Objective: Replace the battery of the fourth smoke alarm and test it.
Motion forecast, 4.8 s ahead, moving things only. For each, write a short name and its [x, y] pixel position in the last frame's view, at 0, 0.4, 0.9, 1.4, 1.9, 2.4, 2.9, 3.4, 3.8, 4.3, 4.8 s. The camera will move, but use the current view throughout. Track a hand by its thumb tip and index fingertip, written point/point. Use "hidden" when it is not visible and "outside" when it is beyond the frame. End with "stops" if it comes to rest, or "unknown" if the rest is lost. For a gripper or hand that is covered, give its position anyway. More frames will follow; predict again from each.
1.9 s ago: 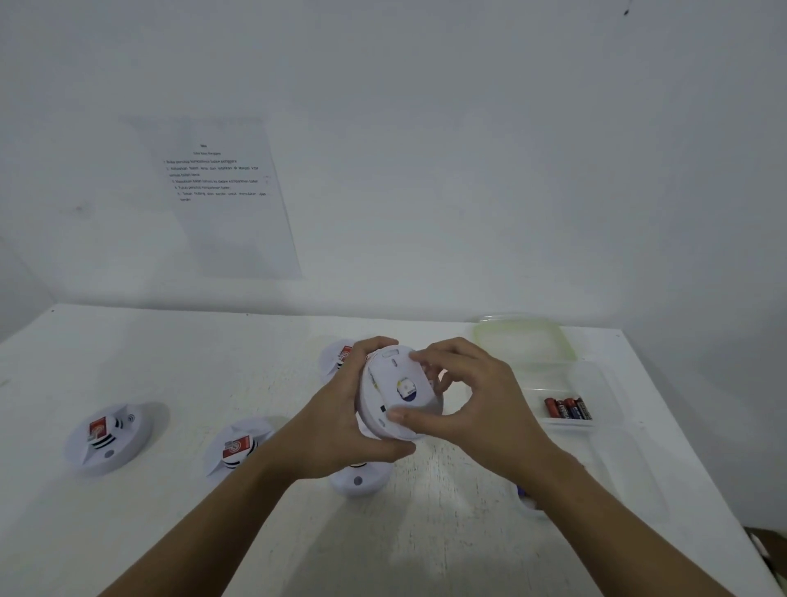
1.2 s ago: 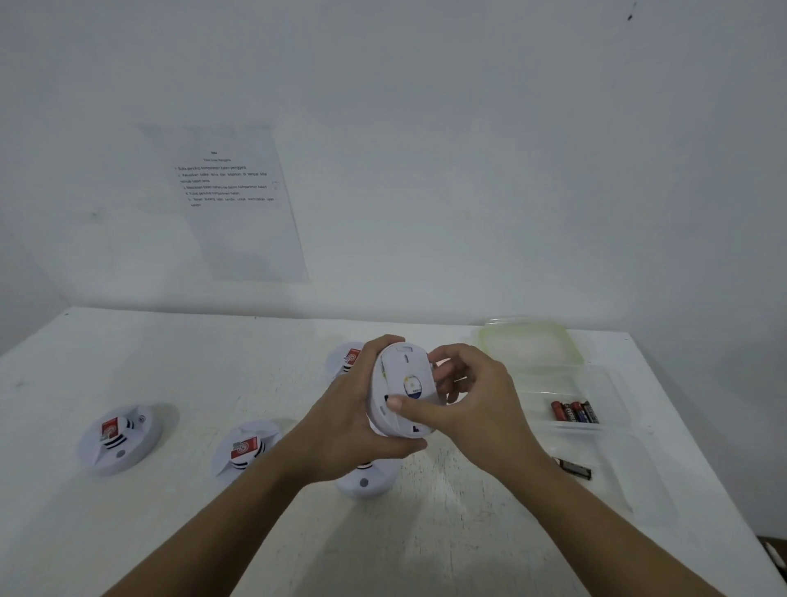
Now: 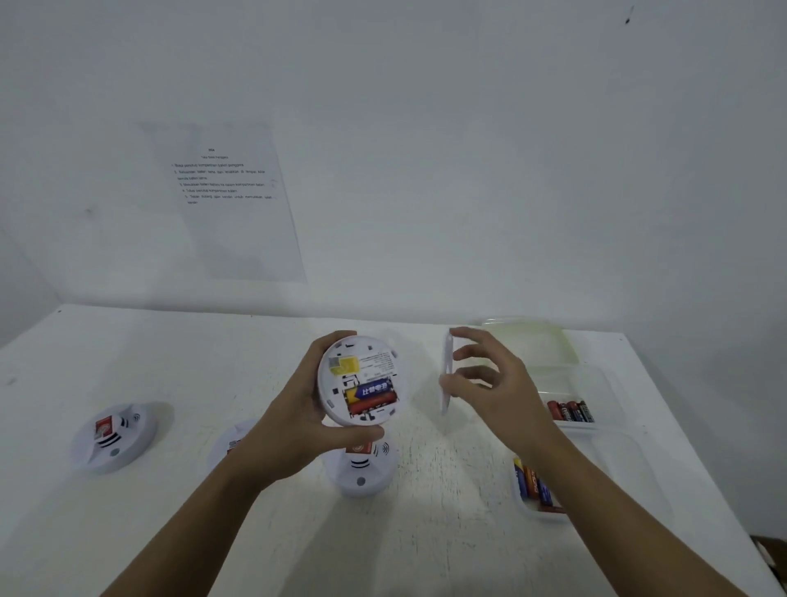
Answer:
white round smoke alarm: [360, 382] [362, 399] [374, 409] [396, 382] [423, 382] [431, 385] [431, 382] [475, 386] [472, 403] [491, 427] [491, 417]
white alarm back cover: [446, 370] [438, 419] [437, 453] stops
red AA battery: [373, 402] [373, 402] [373, 402] [373, 402] [419, 408] [454, 411] [457, 405] [525, 406] [613, 435] [603, 488] hidden
left hand: [377, 435]/[359, 344] [378, 451]/[359, 361] [384, 461]/[369, 370] [412, 435]/[391, 341] [461, 425]/[423, 343] [462, 430]/[433, 350] [460, 426]/[427, 343] [503, 436]/[470, 345] [498, 458]/[466, 368] [514, 484]/[482, 387] [518, 472]/[485, 379]
right hand: [441, 376]/[448, 334] [424, 443]/[428, 401] [436, 450]/[447, 442] [438, 394]/[435, 393] [426, 414]/[445, 389] [437, 405]/[452, 398] [443, 386]/[460, 391] [489, 380]/[505, 379] [572, 411]/[580, 411] [566, 458]/[562, 461] [522, 430]/[527, 425]

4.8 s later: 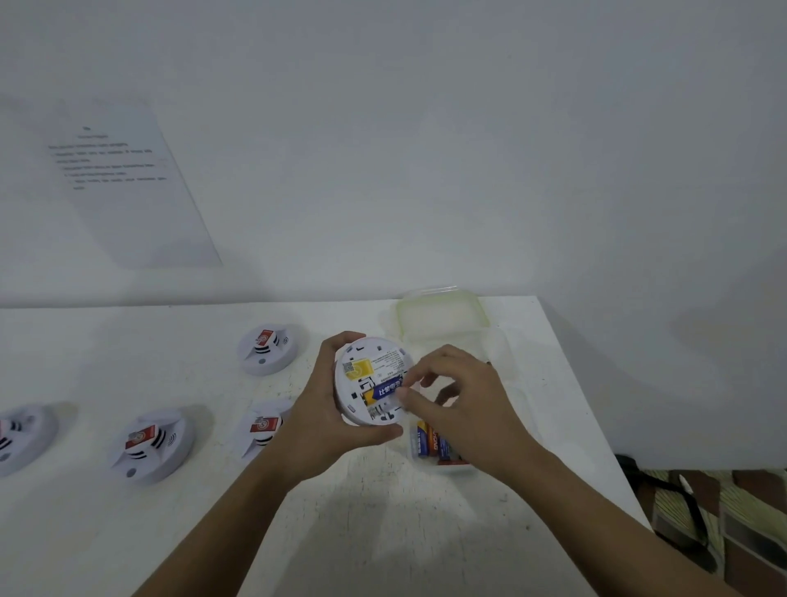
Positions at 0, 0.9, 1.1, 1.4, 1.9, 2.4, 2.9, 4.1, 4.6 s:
white round smoke alarm: [374, 383] [395, 378] [399, 378] [405, 377] [412, 378] [403, 371] [392, 367] [391, 375] [385, 354]
blue and yellow AA battery: [384, 390] [407, 384] [411, 383] [415, 384] [418, 389] [412, 381] [405, 393] [495, 446] [495, 446]
left hand: [397, 431]/[368, 347] [422, 423]/[389, 344] [430, 421]/[396, 342] [435, 420]/[406, 339] [434, 421]/[420, 346] [433, 415]/[408, 346] [417, 413]/[403, 329] [412, 426]/[386, 340] [403, 403]/[380, 322]
right hand: [398, 392]/[403, 386] [393, 392]/[420, 376] [393, 394]/[417, 375] [415, 389]/[423, 373] [405, 398]/[422, 381] [410, 384]/[400, 371] [412, 396]/[394, 380] [467, 405]/[464, 398] [458, 360]/[456, 347]

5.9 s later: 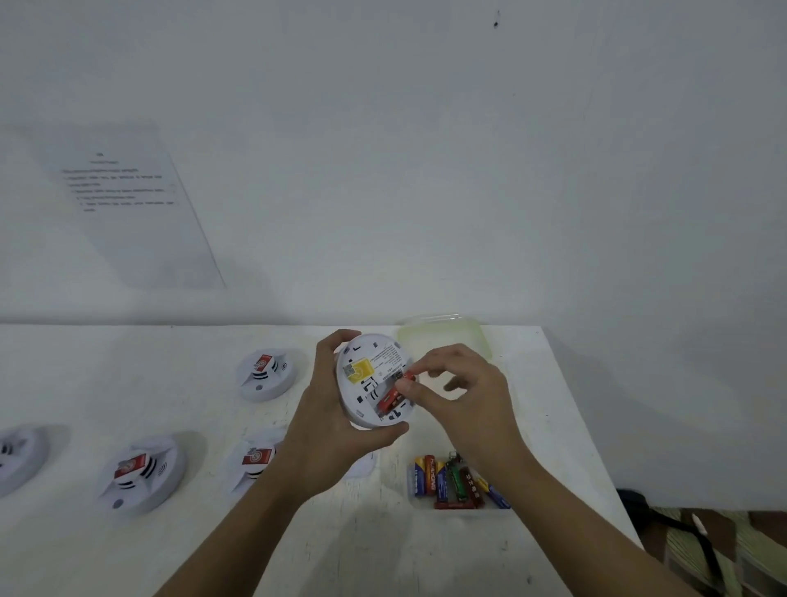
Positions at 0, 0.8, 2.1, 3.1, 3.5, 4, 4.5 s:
white round smoke alarm: [375, 380] [368, 392] [365, 375] [377, 399] [375, 389] [360, 394] [229, 412]
red AA battery: [395, 395] [384, 411] stops
black AA battery: hidden hidden [422, 361] [385, 409] [383, 398] [368, 401] [244, 422]
left hand: [410, 424]/[367, 341] [407, 431]/[364, 352] [388, 418]/[360, 341] [406, 449]/[376, 360] [404, 436]/[374, 351] [389, 441]/[356, 354] [260, 465]/[234, 368]
right hand: [401, 382]/[408, 371] [388, 394]/[379, 403] [424, 351]/[421, 342] [374, 409]/[387, 361] [371, 407]/[402, 356] [357, 409]/[387, 353] [322, 404]/[329, 400]

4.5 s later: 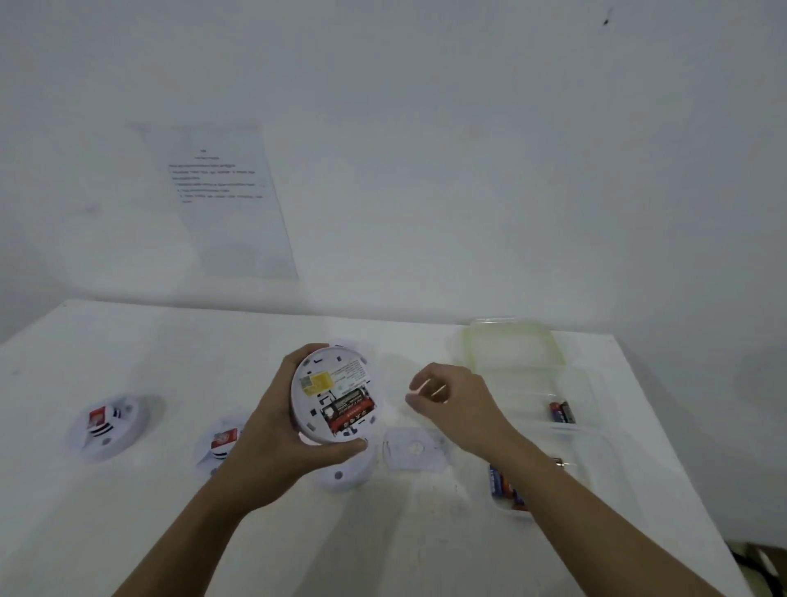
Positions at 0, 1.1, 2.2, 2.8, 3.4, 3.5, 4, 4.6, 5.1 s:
white round smoke alarm: [333, 395] [335, 402] [367, 399] [362, 388] [362, 380] [361, 380] [362, 371] [364, 368] [355, 368]
white alarm back cover: [414, 449] [420, 391] [376, 397] [379, 383] [370, 378] [369, 378] [369, 368] [373, 365] [366, 365]
left hand: [361, 448]/[337, 354] [355, 456]/[338, 362] [389, 445]/[359, 349] [391, 432]/[362, 347] [389, 424]/[360, 340] [387, 422]/[359, 342] [393, 412]/[365, 331] [396, 414]/[371, 332] [387, 413]/[361, 331]
right hand: [407, 396]/[412, 393] [410, 372]/[415, 354] [354, 404]/[358, 367] [359, 399]/[376, 360] [344, 388]/[360, 359] [342, 385]/[361, 359] [343, 364]/[372, 334] [358, 382]/[370, 345] [346, 385]/[362, 347]

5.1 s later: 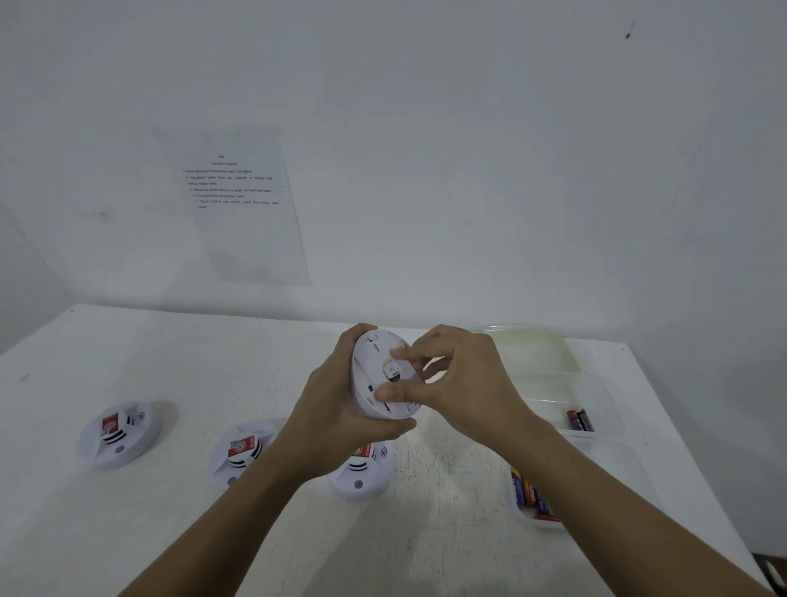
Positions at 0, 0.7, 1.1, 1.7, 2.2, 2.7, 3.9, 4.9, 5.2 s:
white round smoke alarm: [386, 375] [387, 374] [388, 374] [385, 374] [390, 372] [387, 368] [305, 353] [250, 372] [261, 409]
left hand: [420, 421]/[391, 338] [421, 409]/[391, 330] [414, 409]/[384, 340] [410, 414]/[383, 339] [427, 414]/[393, 331] [419, 412]/[392, 330] [268, 356]/[257, 316] [233, 395]/[227, 334] [244, 434]/[239, 373]
right hand: [376, 393]/[389, 354] [375, 378]/[393, 329] [374, 380]/[395, 331] [369, 383]/[383, 332] [377, 362]/[401, 357] [389, 358]/[403, 345] [327, 362]/[343, 336] [242, 423]/[276, 344] [252, 456]/[288, 379]

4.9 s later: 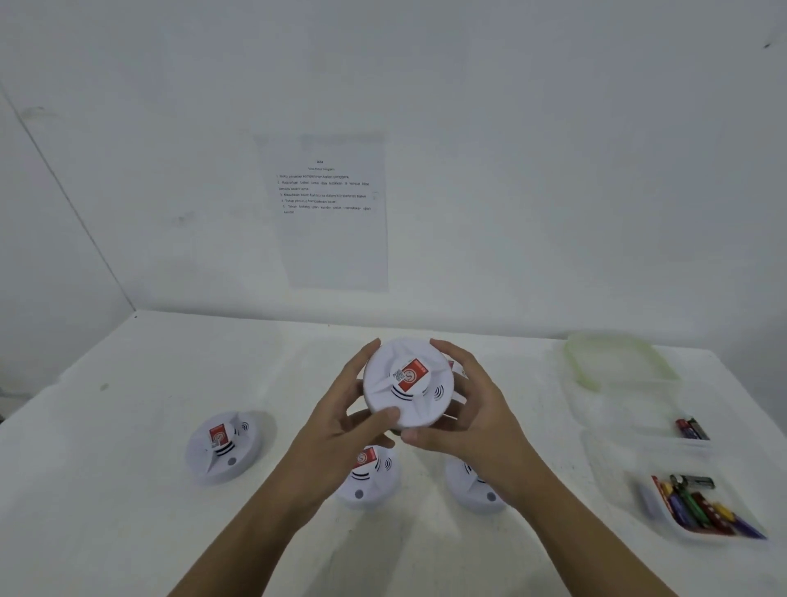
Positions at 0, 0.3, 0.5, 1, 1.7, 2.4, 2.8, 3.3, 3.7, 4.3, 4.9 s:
white round smoke alarm: [408, 383] [416, 421] [422, 443] [422, 438] [418, 422] [421, 414] [421, 417] [398, 390] [386, 376] [384, 372] [355, 353]
left hand: [398, 407]/[382, 343] [404, 448]/[392, 384] [409, 469]/[400, 405] [409, 467]/[403, 403] [404, 447]/[397, 387] [407, 442]/[399, 382] [405, 441]/[401, 386] [386, 423]/[380, 357] [375, 407]/[368, 349] [374, 403]/[366, 345] [350, 376]/[341, 333]
right hand: [406, 436]/[425, 354] [412, 470]/[433, 389] [414, 494]/[435, 407] [419, 492]/[435, 398] [415, 471]/[435, 381] [418, 463]/[441, 373] [419, 469]/[437, 379] [393, 437]/[414, 356] [380, 418]/[405, 349] [378, 409]/[402, 345] [348, 379]/[366, 335]

